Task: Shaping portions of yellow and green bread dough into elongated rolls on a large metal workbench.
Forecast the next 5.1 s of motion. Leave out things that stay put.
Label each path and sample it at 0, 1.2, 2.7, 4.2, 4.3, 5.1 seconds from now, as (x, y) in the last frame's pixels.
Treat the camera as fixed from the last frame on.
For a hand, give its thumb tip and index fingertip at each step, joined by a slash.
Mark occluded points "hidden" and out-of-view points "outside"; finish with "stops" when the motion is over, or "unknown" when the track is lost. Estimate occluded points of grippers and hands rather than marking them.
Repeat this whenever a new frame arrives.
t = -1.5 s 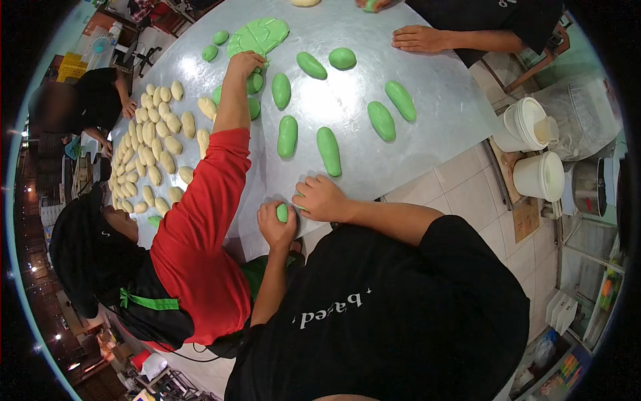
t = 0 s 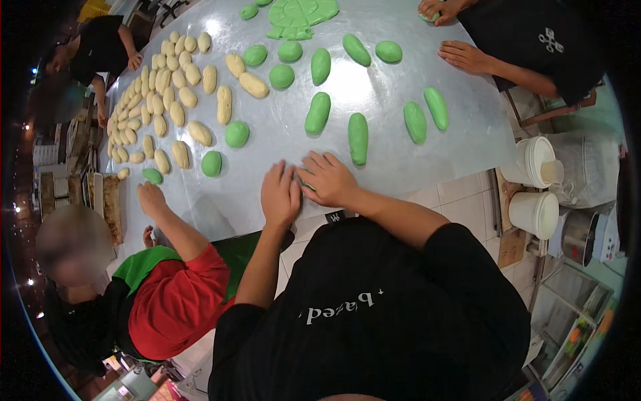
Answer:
green dough piece: hidden (297, 183) hidden (257, 177) (262, 186) (268, 199)
green dough piece: (316, 185) hidden (323, 181) hidden (325, 175) (335, 178)
left hand: (297, 183)/(291, 167) (302, 183)/(292, 166) (301, 177)/(291, 161) (278, 151)/(258, 139) (287, 174)/(267, 160) (307, 213)/(283, 195)
right hand: (306, 189)/(300, 171) (312, 186)/(308, 174) (311, 187)/(313, 173) (289, 164)/(287, 145) (309, 184)/(302, 164) (332, 206)/(321, 181)

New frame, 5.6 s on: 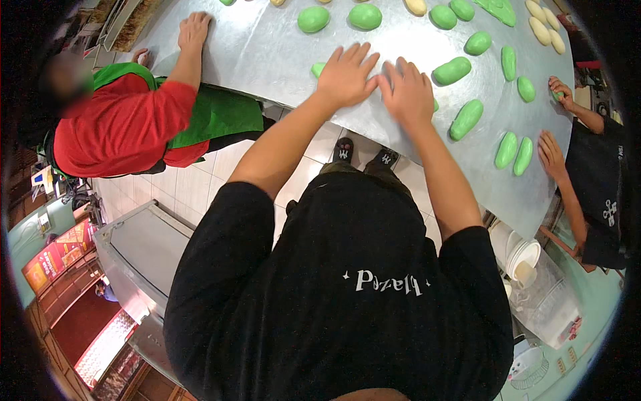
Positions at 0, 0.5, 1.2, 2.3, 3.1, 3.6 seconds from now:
green dough piece: (338, 76) (340, 77) (343, 78) (343, 72) (407, 47) (414, 49)
green dough piece: (417, 102) (416, 101) (413, 99) (413, 95) (501, 96) (499, 98)
left hand: (374, 75)/(375, 55) (378, 68)/(381, 48) (383, 72)/(379, 47) (338, 81)/(336, 64) (388, 72)/(389, 44) (319, 35)/(305, 18)
right hand: (384, 80)/(390, 67) (383, 64)/(394, 49) (383, 68)/(392, 56) (409, 103)/(410, 85) (489, 109)/(495, 95) (352, 32)/(348, 17)

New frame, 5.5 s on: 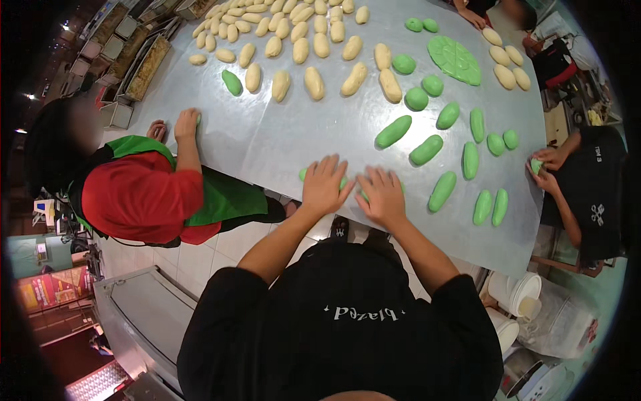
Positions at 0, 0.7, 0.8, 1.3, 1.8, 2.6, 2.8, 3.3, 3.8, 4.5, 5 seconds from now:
green dough piece: (322, 178) (322, 184) (321, 184) (322, 189) (322, 186) (328, 168) (327, 165) (326, 52) (330, 122) stops
green dough piece: (380, 191) (384, 196) (380, 198) (384, 204) (381, 201) (376, 179) (371, 167) (368, 101) stops
green dough piece: (417, 98) (417, 98) (417, 98) (417, 98) (417, 98) (417, 98) (417, 98) (417, 98) (411, 98) (371, 187) (369, 187)
left hand: (348, 184)/(342, 164) (343, 204)/(341, 183) (338, 195)/(333, 176) (342, 205)/(335, 182) (346, 212)/(345, 189) (322, 179)/(321, 163) (319, 171)/(318, 156) (332, 66)/(329, 39) (325, 176)/(314, 154) (376, 208)/(371, 176) (373, 198)/(373, 179)
right hand: (359, 198)/(363, 177) (367, 215)/(371, 193) (370, 211)/(372, 189) (365, 215)/(373, 195) (358, 219)/(365, 198) (384, 186)/(378, 170) (377, 166)/(365, 152) (367, 129)/(366, 120) (405, 104)/(409, 88) (400, 114)/(400, 102) (431, 75)/(426, 69)

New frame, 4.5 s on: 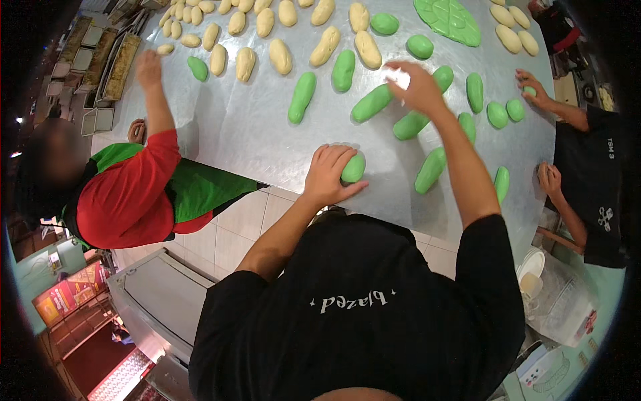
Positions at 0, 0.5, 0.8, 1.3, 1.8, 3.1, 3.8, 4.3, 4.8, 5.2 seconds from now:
green dough piece: (351, 167) (348, 166) (334, 161) (337, 146) (338, 149) (323, 153) (320, 167) (317, 167) (325, 152) (323, 152)
green dough piece: (420, 46) (431, 41) (421, 135) (376, 154) hidden (375, 169) (374, 184) (382, 183) (380, 151) (386, 164)
left hand: (362, 185)/(355, 151) (359, 173)/(357, 154) (345, 163)/(341, 146) (354, 151)/(357, 138) (356, 141)/(357, 120) (353, 163)/(355, 139) (354, 183)/(352, 161) (349, 190)/(347, 172) (359, 150)/(354, 129) (358, 146)/(356, 130)
right hand: (387, 82)/(387, 67) (425, 36)/(420, 29) (428, 117)/(411, 118) (359, 152)/(365, 143) (356, 142)/(365, 125) (363, 171)/(370, 151) (359, 189)/(366, 172) (363, 192)/(372, 174) (368, 146)/(376, 134) (363, 145)/(371, 129)

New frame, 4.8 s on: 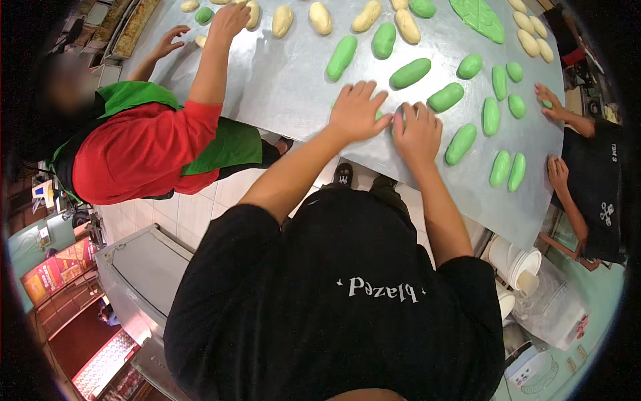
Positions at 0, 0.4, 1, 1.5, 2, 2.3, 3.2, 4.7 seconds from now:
green dough piece: (361, 113) (357, 113) (360, 124) (356, 119) (354, 117) (357, 113) (359, 107) (438, 42)
green dough piece: (413, 120) (416, 133) (412, 141) (412, 137) (411, 136) (417, 129) (406, 124) (465, 33)
left hand: (387, 120)/(383, 99) (387, 116)/(386, 101) (379, 147)/(383, 127) (379, 137)/(380, 120) (378, 137)/(379, 123) (387, 111)/(381, 108) (357, 114)/(366, 100) (351, 137)/(350, 128)
right hand: (398, 116)/(405, 107) (391, 115)/(400, 101) (383, 146)/(391, 127) (391, 136)/(397, 121) (389, 134)/(395, 122) (392, 112)/(397, 99) (410, 132)/(402, 110) (415, 15)/(416, 2)

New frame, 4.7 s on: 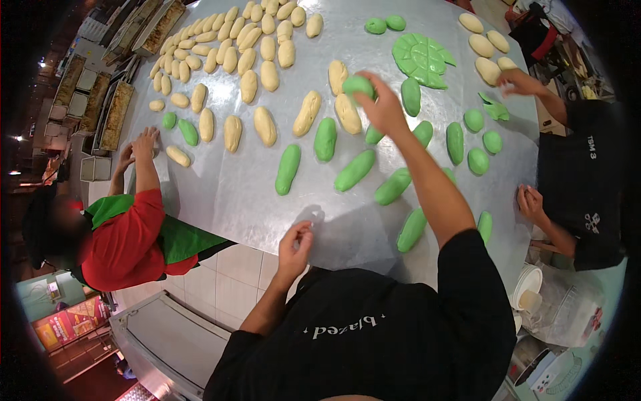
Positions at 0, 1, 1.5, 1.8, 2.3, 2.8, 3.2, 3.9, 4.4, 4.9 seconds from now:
green dough piece: (359, 88) (334, 231) (331, 232) (327, 222) (329, 216) (329, 209) (332, 213) (331, 222) (330, 236) (332, 232)
left hand: (311, 236)/(310, 226) (295, 222)/(292, 218) (296, 223)/(294, 217) (295, 227)/(293, 217) (299, 227)/(294, 216) (296, 227)/(293, 216) (299, 224)/(294, 215) (298, 222)/(294, 215) (296, 229)/(293, 218) (297, 231)/(288, 210)
right hand: (354, 99)/(355, 78) (328, 247)/(326, 230) (319, 247)/(321, 230) (304, 228)/(308, 210) (295, 203)/(302, 185) (292, 202)/(300, 186) (298, 217)/(303, 200) (304, 216)/(311, 202) (301, 243)/(305, 224) (303, 253)/(301, 231)

